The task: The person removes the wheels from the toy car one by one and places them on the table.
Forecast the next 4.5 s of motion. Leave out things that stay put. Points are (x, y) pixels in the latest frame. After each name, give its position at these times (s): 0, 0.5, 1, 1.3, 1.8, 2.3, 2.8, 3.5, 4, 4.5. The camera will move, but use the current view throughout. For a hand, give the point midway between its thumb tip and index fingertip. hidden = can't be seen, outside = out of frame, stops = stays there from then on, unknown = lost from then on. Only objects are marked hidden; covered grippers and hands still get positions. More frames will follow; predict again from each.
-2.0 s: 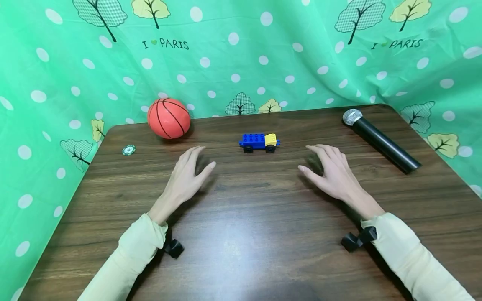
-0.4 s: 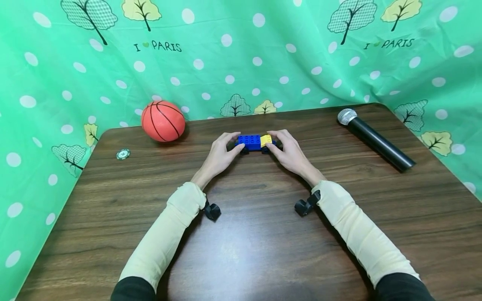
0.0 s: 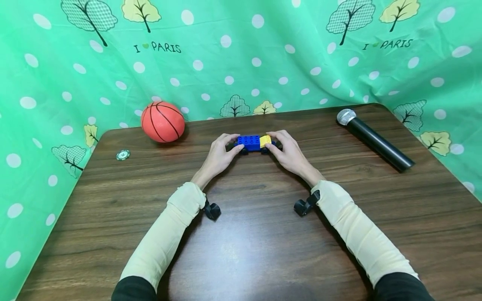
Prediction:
blue and yellow toy car: (254, 143) (255, 142) (254, 147) (249, 156) (255, 153) (255, 155) (257, 155) (251, 153) (241, 153) (242, 154)
black toy wheel: (264, 150) (266, 150) (266, 155) (265, 150) (265, 140) (265, 141) (267, 139) (268, 137) (270, 140) (272, 140)
black toy wheel: (244, 151) (243, 154) (241, 158) (239, 169) (266, 166) (265, 168) (264, 167) (261, 164) (252, 164) (253, 165)
black toy wheel: hidden hidden hidden hidden (246, 142) (245, 143) (247, 144) (241, 142) (232, 143) (233, 144)
black toy wheel: hidden hidden hidden hidden (246, 168) (247, 169) hidden hidden (235, 168) (236, 169)
left hand: (248, 140) (248, 140) (249, 142) (258, 144) (262, 142) (261, 143) (264, 143) (257, 142) (247, 142) (248, 142)

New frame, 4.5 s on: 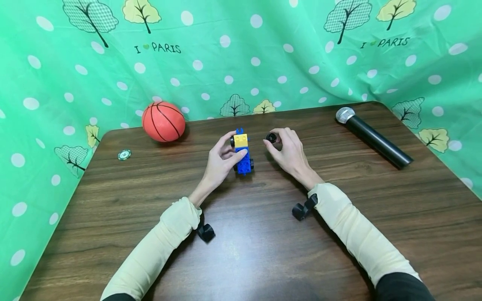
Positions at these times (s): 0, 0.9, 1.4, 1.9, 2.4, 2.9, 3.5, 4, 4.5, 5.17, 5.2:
black toy wheel: (252, 163) (253, 164) (254, 165) (253, 163) (257, 160) (259, 157) (257, 155) (257, 154) (263, 149) (270, 145) (270, 146)
left hand: (247, 141) (249, 142) (249, 141) (248, 141) (248, 137) (254, 144) (253, 143) (254, 145) (257, 147) (252, 145) (252, 145)
right hand: (276, 137) (276, 141) (276, 141) (277, 138) (264, 154) (265, 153) (263, 151) (263, 151) (266, 147) (275, 144) (275, 144)

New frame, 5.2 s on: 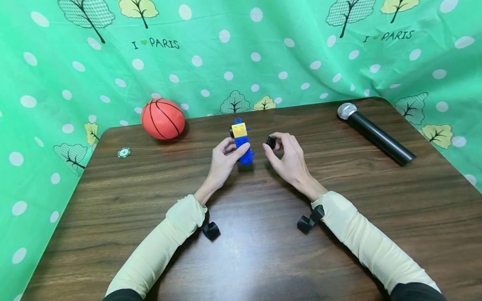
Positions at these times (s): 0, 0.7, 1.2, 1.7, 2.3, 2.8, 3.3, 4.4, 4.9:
blue and yellow toy car: (242, 141) (243, 142) (242, 143) (242, 143) (242, 143) (243, 144) (258, 157) (248, 150) (247, 149)
black toy wheel: (270, 143) (281, 140) (287, 136) (287, 137) (286, 138) (285, 137) hidden (285, 137) (285, 137)
black toy wheel: (231, 133) (232, 133) (232, 133) (232, 133) (232, 133) (233, 133) (257, 143) (259, 161) (258, 158)
left hand: (253, 142) (252, 143) (252, 143) (252, 144) (252, 144) (253, 145) (265, 157) (252, 141) (253, 141)
right hand: (276, 141) (286, 139) (293, 134) (291, 134) (290, 136) (291, 135) (280, 135) (264, 159) (265, 154)

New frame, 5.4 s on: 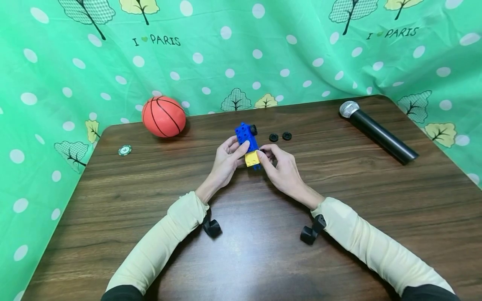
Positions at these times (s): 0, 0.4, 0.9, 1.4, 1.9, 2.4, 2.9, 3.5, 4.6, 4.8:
black toy wheel: (261, 156) (261, 154) (264, 154) (272, 148) (280, 145) (288, 141) (300, 135) stops
right hand: (266, 152) (267, 150) (270, 150) (275, 147) (283, 144) (292, 140) (305, 133) stops

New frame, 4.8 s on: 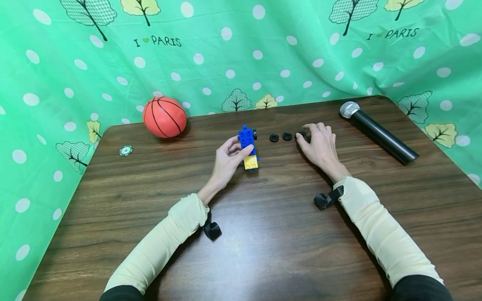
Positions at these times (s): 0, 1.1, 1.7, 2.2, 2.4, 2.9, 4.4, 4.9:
blue and yellow toy car: (249, 149) (254, 155) (257, 156) (257, 154) (254, 152) stops
black toy wheel: (255, 135) (263, 139) (264, 140) (265, 139) (268, 139) (279, 136) (313, 133) (312, 134)
right hand: (307, 130) (268, 138) (271, 138) (271, 137) (272, 137) (284, 134) (320, 132) (318, 132)

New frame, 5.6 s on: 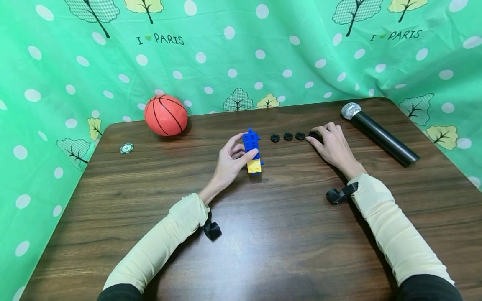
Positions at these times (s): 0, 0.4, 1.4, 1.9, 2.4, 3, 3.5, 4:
blue and yellow toy car: (252, 152) (253, 154) (254, 166) (260, 161) (256, 165) (250, 162) (243, 156) (242, 153)
left hand: (258, 142) (260, 142) (268, 159) (248, 160) (245, 168) (239, 164) (234, 158) (233, 154)
right hand: (319, 134) (322, 132) (275, 163) (285, 162) (281, 165) (273, 162) (265, 155) (263, 151)

